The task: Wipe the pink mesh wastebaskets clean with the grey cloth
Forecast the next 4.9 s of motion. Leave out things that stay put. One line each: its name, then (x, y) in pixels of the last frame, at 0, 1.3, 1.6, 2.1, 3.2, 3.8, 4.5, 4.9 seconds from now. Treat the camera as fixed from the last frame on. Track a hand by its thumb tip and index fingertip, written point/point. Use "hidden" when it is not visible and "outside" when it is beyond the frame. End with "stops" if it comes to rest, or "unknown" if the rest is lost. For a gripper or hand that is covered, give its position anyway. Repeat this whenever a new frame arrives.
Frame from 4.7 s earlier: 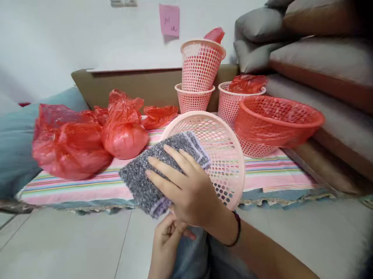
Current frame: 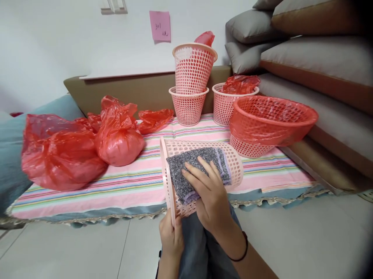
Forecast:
pink mesh wastebasket: (195, 167) (195, 159) (196, 160) (197, 159) (191, 165) (194, 166) (195, 163) (195, 162)
grey cloth with purple edge: (197, 174) (194, 187) (194, 184) (196, 183) (207, 166) (219, 157) stops
left hand: (177, 214)/(183, 205) (174, 176)/(172, 176) (175, 177)/(174, 178) (177, 174)/(177, 171) (170, 177)/(173, 174) (170, 180)/(173, 176) (191, 178)/(176, 161) (187, 175)/(174, 161)
right hand: (200, 187)/(182, 171) (185, 198)/(183, 186) (176, 198)/(179, 175) (175, 202)/(175, 179) (185, 171)/(192, 150) (201, 165)/(212, 143) (218, 167)/(213, 153) (222, 168)/(213, 157)

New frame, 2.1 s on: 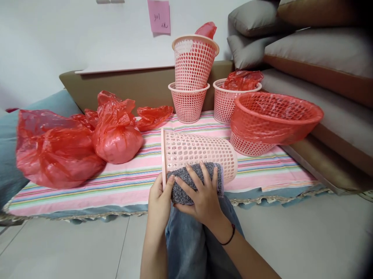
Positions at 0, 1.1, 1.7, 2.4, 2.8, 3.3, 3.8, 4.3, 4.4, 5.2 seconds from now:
pink mesh wastebasket: (196, 158) (190, 164) (193, 165) (194, 162) (195, 161) (193, 163) stops
grey cloth with purple edge: (195, 182) (207, 165) (220, 156) (220, 156) (220, 158) (221, 158) (221, 157) (220, 157) (220, 156) (213, 157)
left hand: (175, 173)/(176, 169) (168, 176)/(172, 173) (169, 180)/(172, 175) (191, 178)/(175, 160) (186, 175)/(172, 160) (210, 176)/(206, 157) (212, 168)/(213, 158) (204, 168)/(207, 159) (185, 170)/(183, 158) (179, 180)/(161, 161)
right hand: (173, 202)/(174, 178) (185, 170)/(192, 149) (201, 164)/(212, 141) (218, 166)/(213, 152) (222, 168)/(214, 156) (221, 170)/(219, 170) (228, 164)/(223, 162) (221, 169)/(217, 164) (215, 170)/(214, 157) (217, 170)/(204, 153)

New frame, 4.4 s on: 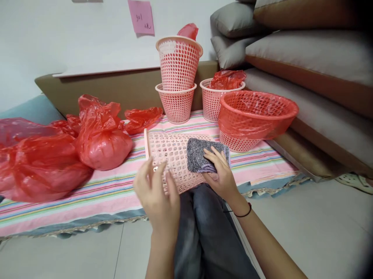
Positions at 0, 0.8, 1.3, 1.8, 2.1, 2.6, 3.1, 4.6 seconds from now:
pink mesh wastebasket: (181, 163) (178, 165) (177, 160) (177, 166) (187, 170) (181, 167) (179, 167) (187, 170)
grey cloth with purple edge: (206, 156) (199, 157) (185, 170) (198, 171) (220, 163) (212, 167) (186, 192) (191, 218)
left hand: (170, 173)/(167, 162) (166, 183)/(146, 166) (166, 190)/(175, 182) (162, 198)/(143, 184) (160, 214)/(161, 206) (145, 185)/(160, 182) (148, 202)/(162, 195) (147, 194)/(164, 195)
right hand: (203, 170)/(201, 158) (204, 170)/(190, 154) (188, 182)/(172, 170) (203, 179)/(188, 162) (225, 173)/(215, 155) (211, 177)/(204, 158) (195, 201)/(180, 182) (193, 234)/(175, 216)

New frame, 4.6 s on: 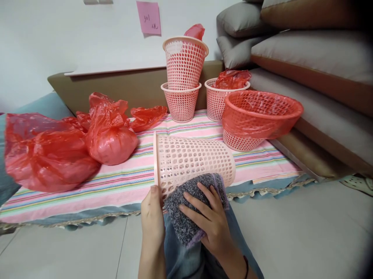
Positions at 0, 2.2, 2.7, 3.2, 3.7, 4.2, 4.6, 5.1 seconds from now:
pink mesh wastebasket: (192, 164) hidden hidden (196, 191) (196, 177) (199, 193) (195, 173) (197, 191)
grey cloth with purple edge: (195, 208) (257, 182) (236, 182) (228, 190) (213, 213) (243, 172) (207, 214) (250, 177)
right hand: (197, 222)/(180, 206) (259, 189)/(258, 171) (241, 193)/(232, 172) (230, 201)/(220, 181) (218, 234)/(199, 200) (249, 179)/(241, 165) (215, 248)/(192, 209) (257, 188)/(248, 170)

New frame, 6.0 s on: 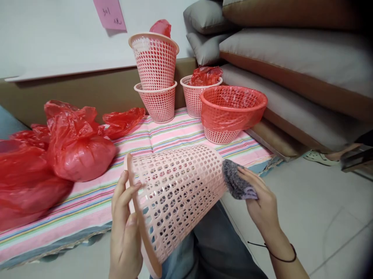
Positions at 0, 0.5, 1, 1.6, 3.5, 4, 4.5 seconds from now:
pink mesh wastebasket: (176, 198) (177, 197) (174, 185) (173, 204) hidden hidden (184, 186)
grey cloth with purple edge: (238, 181) (225, 189) (183, 232) (206, 191) (189, 229) (187, 233) (195, 237)
left hand: (138, 207)/(141, 185) (142, 209)/(148, 188) (141, 210)/(147, 190) (148, 228)/(136, 215) unknown
right hand: (246, 190)/(235, 174) (231, 197)/(218, 180) (180, 275)/(165, 242) (209, 203)/(195, 182) (195, 271)/(173, 228) (186, 269)/(171, 233) (199, 266)/(182, 245)

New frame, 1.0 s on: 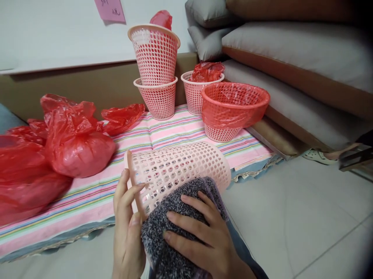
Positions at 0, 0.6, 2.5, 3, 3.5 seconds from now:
pink mesh wastebasket: (175, 182) (174, 200) hidden hidden (184, 183)
grey cloth with purple edge: (184, 229) (207, 188) (189, 226) (187, 229) (195, 234)
left hand: (141, 206)/(147, 186) (148, 224)/(136, 211) unknown
right hand: (181, 271)/(165, 239) (210, 200)/(196, 179) (195, 268)/(174, 225) (187, 265)/(171, 230) (200, 262)/(182, 242)

